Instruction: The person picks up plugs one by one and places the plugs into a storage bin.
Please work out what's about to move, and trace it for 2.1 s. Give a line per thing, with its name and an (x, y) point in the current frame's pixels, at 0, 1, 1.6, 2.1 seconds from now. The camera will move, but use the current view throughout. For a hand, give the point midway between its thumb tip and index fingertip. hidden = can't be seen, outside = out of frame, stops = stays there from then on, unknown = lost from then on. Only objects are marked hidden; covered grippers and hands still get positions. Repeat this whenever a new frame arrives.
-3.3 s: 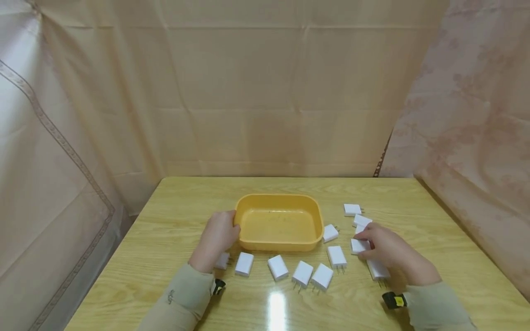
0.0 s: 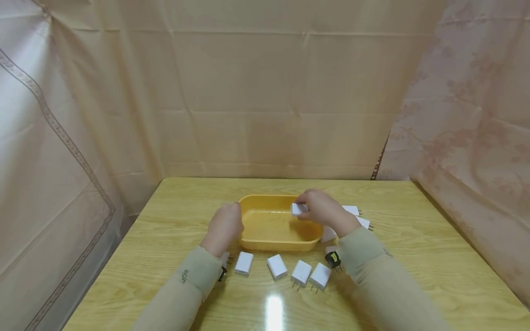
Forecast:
right hand: (298, 212) (301, 210) (307, 204) (323, 199)

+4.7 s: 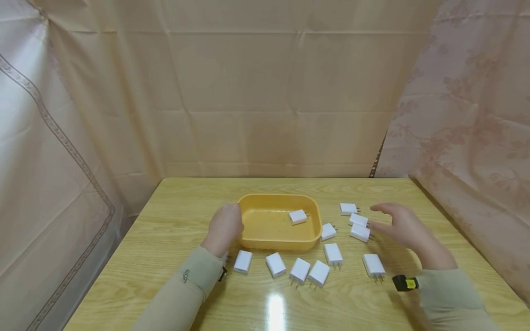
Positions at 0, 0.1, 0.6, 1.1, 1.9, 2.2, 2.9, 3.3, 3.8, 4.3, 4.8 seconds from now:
white charger plug: (360, 233) (360, 233) (360, 233) (360, 232) (361, 232) (361, 233) (361, 231) (358, 223) (357, 217) (353, 210) (348, 207)
right hand: (370, 216) (370, 218) (367, 226) (361, 233) (359, 236) (359, 236) (360, 233) (358, 225) (356, 217) (354, 211) (348, 209)

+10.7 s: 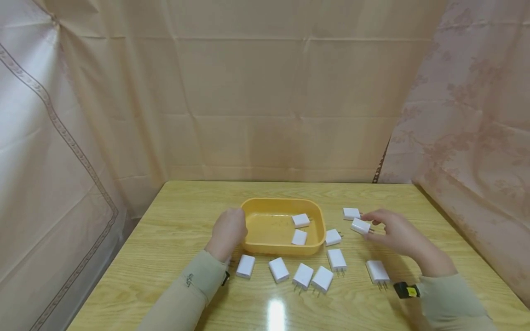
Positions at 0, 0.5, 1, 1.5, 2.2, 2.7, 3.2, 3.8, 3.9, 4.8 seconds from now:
white charger plug: (378, 271) (378, 271) (378, 271) (378, 272) (379, 263) (379, 262) (376, 258) (373, 241) (371, 238) (348, 216)
right hand: (363, 226) (363, 240) (364, 251) (365, 256) (365, 256) (366, 258) (366, 254) (364, 236) (363, 234) (342, 213)

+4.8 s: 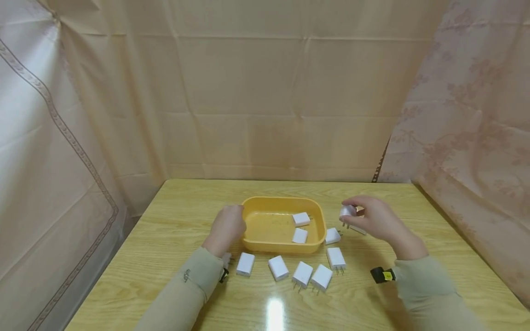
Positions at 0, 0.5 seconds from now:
white charger plug: (348, 214) (327, 209)
right hand: (342, 211) (321, 207)

